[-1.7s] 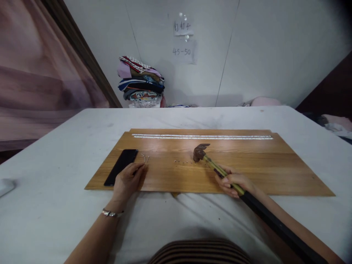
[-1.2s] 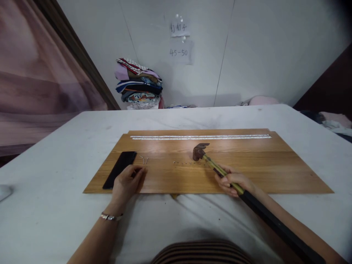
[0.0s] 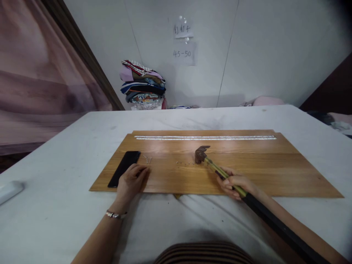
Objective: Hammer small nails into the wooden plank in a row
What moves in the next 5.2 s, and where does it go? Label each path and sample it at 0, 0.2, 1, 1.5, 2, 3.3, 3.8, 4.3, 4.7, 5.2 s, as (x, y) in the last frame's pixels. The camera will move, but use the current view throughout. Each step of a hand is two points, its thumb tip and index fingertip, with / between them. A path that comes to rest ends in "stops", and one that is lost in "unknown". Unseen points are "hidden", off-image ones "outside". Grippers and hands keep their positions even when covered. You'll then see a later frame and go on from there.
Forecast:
claw hammer with yellow and black handle: (238, 188) (239, 188) (238, 188) (239, 187) (237, 182) (237, 184) (231, 185) (236, 185) (239, 186) (238, 189)
right hand: (225, 184)/(211, 170) (225, 184)/(212, 171) (225, 184)/(211, 169) (226, 182)/(212, 166) (228, 180)/(212, 166) (228, 184)/(212, 167) (221, 184)/(207, 171) (224, 182)/(220, 179) (229, 184)/(223, 180) (226, 187)/(216, 180)

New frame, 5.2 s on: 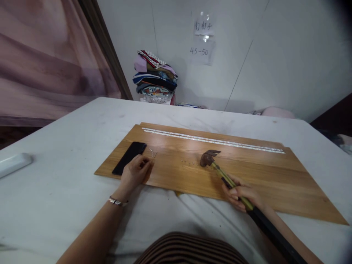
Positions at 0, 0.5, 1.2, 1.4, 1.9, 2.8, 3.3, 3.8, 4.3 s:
claw hammer with yellow and black handle: (242, 197) (236, 198) (240, 199) (239, 199) (238, 199) (239, 199) (239, 198) (238, 199) (235, 200)
right hand: (230, 193)/(220, 184) (224, 192)/(219, 186) (228, 193)/(224, 188) (227, 193)/(223, 187) (225, 193)/(222, 188) (227, 192)/(221, 184) (227, 193)/(223, 187) (225, 193)/(221, 185) (222, 193)/(217, 184)

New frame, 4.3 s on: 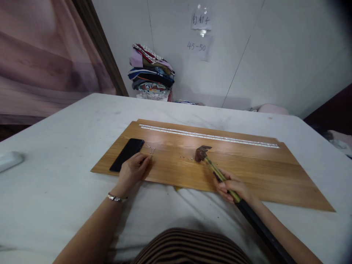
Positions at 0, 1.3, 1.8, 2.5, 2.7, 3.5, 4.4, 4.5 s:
left hand: (150, 158)/(150, 160) (150, 158)/(149, 160) (150, 158)/(149, 160) (151, 158)/(149, 159) (151, 159)/(149, 159) (150, 162)/(145, 169) (191, 183)/(190, 187) (204, 186)/(202, 190)
right hand: (220, 186)/(214, 178) (224, 186)/(219, 179) (224, 186)/(216, 176) (226, 186)/(218, 175) (224, 186)/(216, 175) (223, 187)/(220, 186) (223, 185)/(220, 185) (222, 185)/(218, 184)

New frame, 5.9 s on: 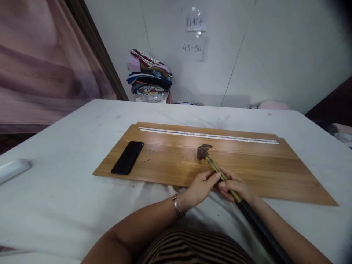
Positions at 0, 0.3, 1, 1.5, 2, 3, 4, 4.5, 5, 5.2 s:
left hand: (222, 174)/(228, 177) (222, 174)/(228, 178) (222, 174)/(228, 177) (221, 174)/(227, 177) (221, 174)/(227, 176) (221, 174)/(227, 176) (221, 175)/(227, 178) (221, 175)/(226, 180) (221, 175)/(226, 179) (219, 178)/(223, 183)

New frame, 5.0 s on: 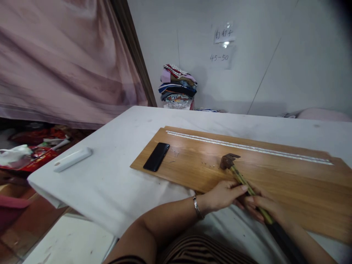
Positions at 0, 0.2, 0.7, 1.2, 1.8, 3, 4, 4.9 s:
left hand: (251, 188)/(256, 194) (249, 191)/(251, 197) (180, 164)/(179, 163) (171, 161)/(172, 163) (172, 162)/(172, 166) (175, 164)/(173, 168) (170, 159)/(170, 162) (197, 174)/(194, 177)
right hand: (246, 197)/(233, 183) (248, 199)/(235, 186) (249, 197)/(244, 190) (252, 198)/(249, 196) (250, 198)/(246, 193) (250, 197)/(243, 187) (250, 198)/(242, 186) (249, 197)/(244, 189)

